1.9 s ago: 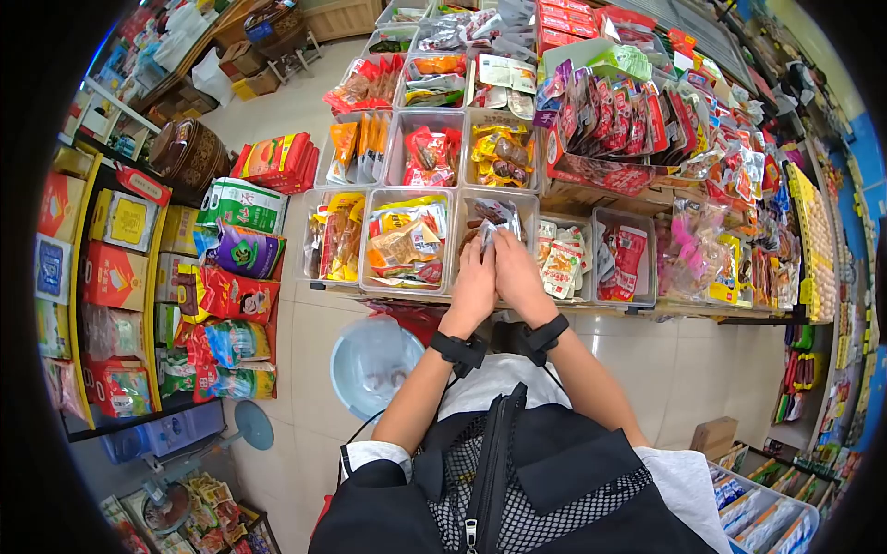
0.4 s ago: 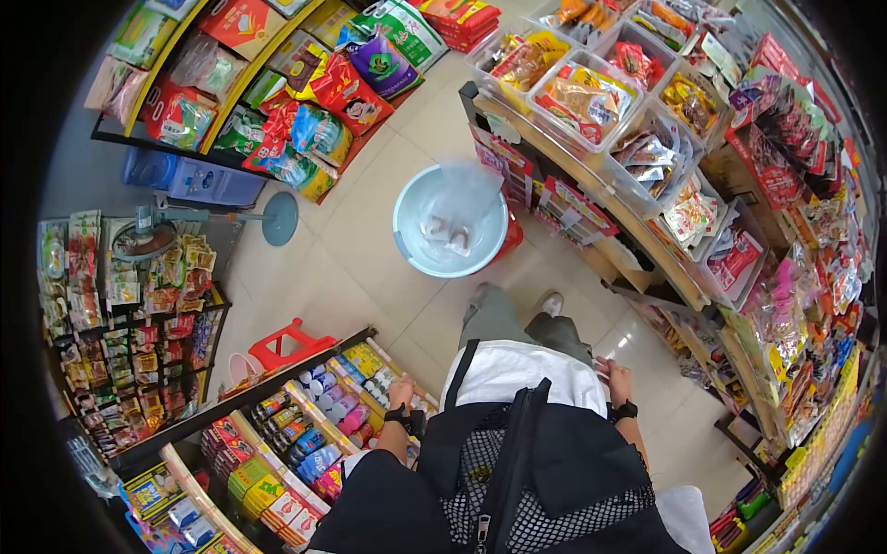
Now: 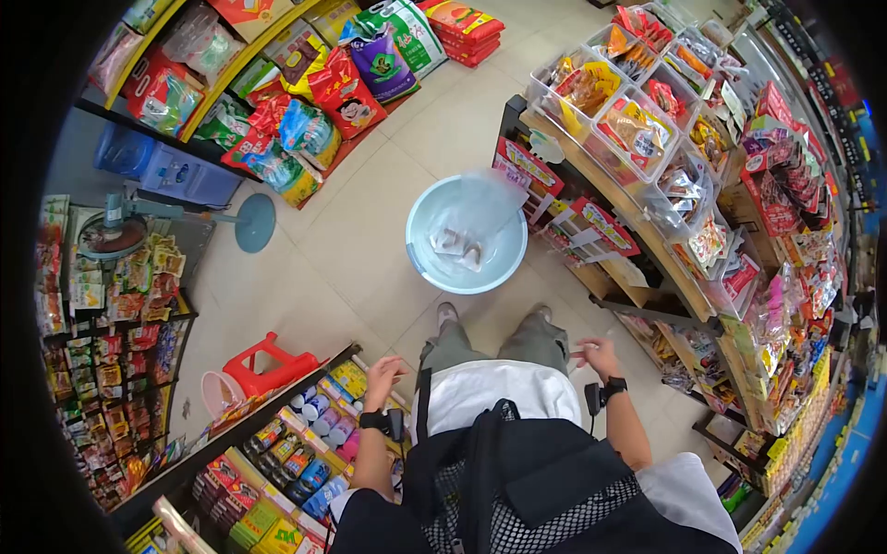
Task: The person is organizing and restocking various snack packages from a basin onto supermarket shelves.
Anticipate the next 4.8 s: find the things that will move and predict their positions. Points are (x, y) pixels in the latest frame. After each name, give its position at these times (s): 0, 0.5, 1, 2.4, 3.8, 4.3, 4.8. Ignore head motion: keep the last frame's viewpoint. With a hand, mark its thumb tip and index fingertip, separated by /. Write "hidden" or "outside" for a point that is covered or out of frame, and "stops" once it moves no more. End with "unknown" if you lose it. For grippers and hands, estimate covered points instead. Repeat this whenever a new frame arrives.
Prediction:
clear plastic bag: (475, 216) (475, 214) (458, 254) (477, 274) (508, 276) (491, 268) (466, 272)
bunch of silver meat snack packets: (456, 248) (456, 248) (456, 248) (468, 269) (488, 271) (509, 255) (527, 230)
left hand: (396, 361)/(401, 359) (360, 404)/(367, 405) (469, 266)/(464, 267) (474, 282)/(474, 277) (454, 271)/(459, 272) (433, 279)/(439, 281) (414, 302)/(417, 301)
right hand: (585, 347)/(578, 344) (504, 191)/(517, 172) (472, 277)/(470, 271) (476, 264)/(476, 259) (494, 249)/(488, 248) (519, 237)/(514, 234) (522, 219)/(526, 214)

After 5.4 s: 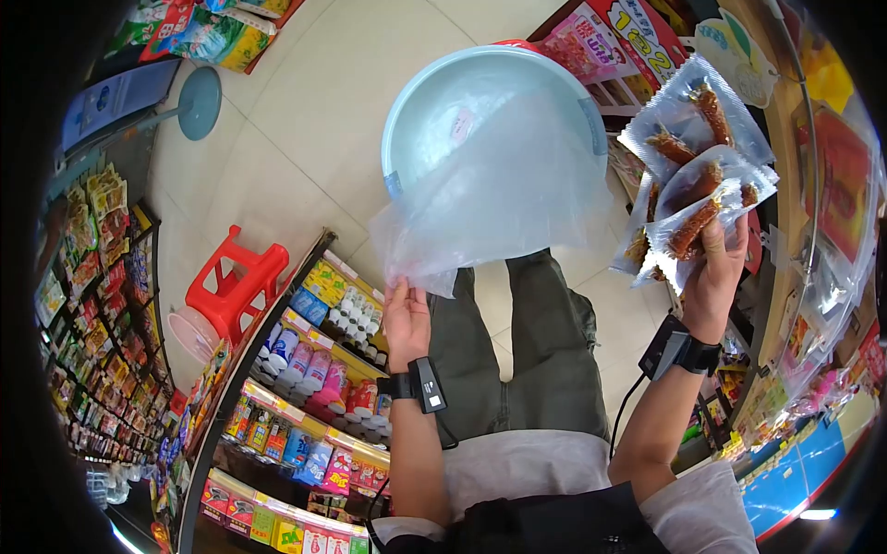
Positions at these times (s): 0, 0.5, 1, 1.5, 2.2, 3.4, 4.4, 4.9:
clear plastic bag: (492, 194) (481, 136) stops
bunch of silver meat snack packets: (693, 173) (579, 291) (658, 386) (771, 348) (821, 282) (813, 232) (820, 246) (825, 249)
left hand: (399, 278)/(396, 268) (386, 295)/(361, 265) outside (773, 545)/(817, 475) unknown
right hand: (712, 220)/(720, 186) (618, 354)/(617, 289) outside/(736, 511) unknown

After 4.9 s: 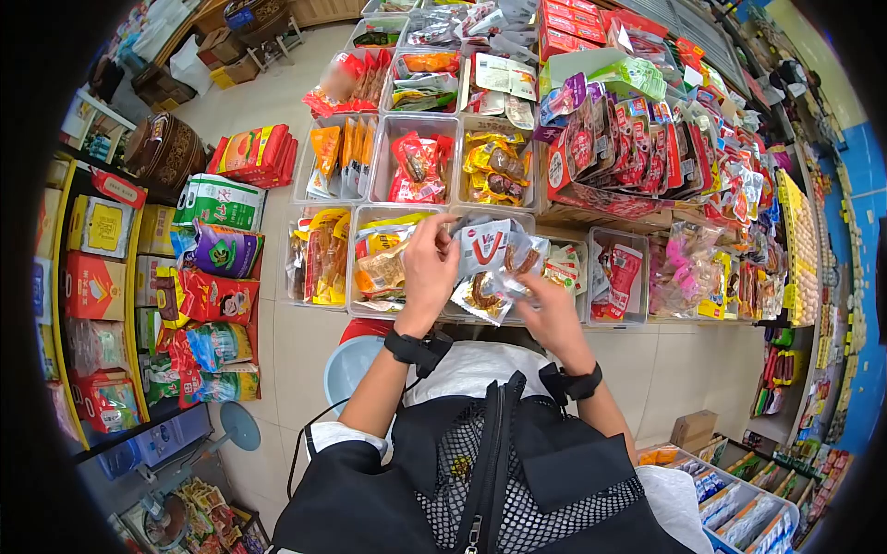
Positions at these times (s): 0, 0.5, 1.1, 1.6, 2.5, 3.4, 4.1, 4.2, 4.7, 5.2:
bunch of silver meat snack packets: (492, 267) (495, 266) (493, 262) (492, 262) (500, 262) (527, 268) stops
left hand: (455, 244)/(450, 221) (454, 254)/(452, 225) (482, 273)/(471, 254) (470, 264)/(458, 242) (497, 304)/(494, 260) (498, 378)/(498, 376) (589, 345)/(584, 344) (606, 349)/(598, 350) (655, 369)/(651, 367) (679, 361)/(675, 362)
right hand: (517, 298)/(516, 278) (539, 271)/(545, 260) (503, 281)/(522, 251) (523, 285)/(525, 262) (588, 362)/(587, 351) (585, 452)/(580, 449) (646, 439)/(640, 437) (651, 437)/(645, 435) (707, 403)/(703, 403) (756, 334)/(752, 334)

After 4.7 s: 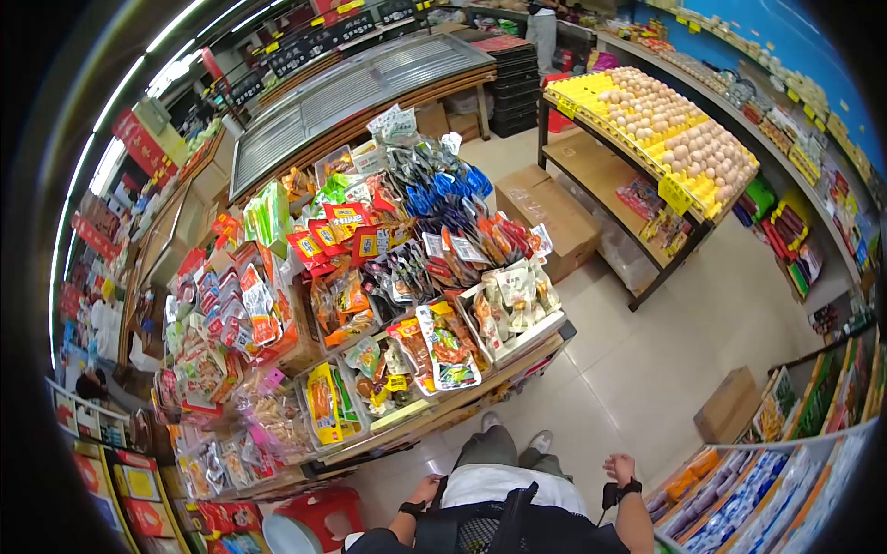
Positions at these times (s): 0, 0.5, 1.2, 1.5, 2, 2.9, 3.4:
left hand: (441, 481)/(444, 478) (473, 459)/(476, 460) (541, 457)/(542, 454) (567, 467)/(569, 464) (521, 467)/(525, 464) (518, 454)/(521, 450) (531, 469)/(533, 466)
right hand: (614, 455)/(610, 456) (591, 341)/(589, 344) (524, 224)/(527, 227) (515, 228)/(520, 226) (536, 219)/(531, 239) (528, 238)/(530, 232) (564, 252)/(564, 263)

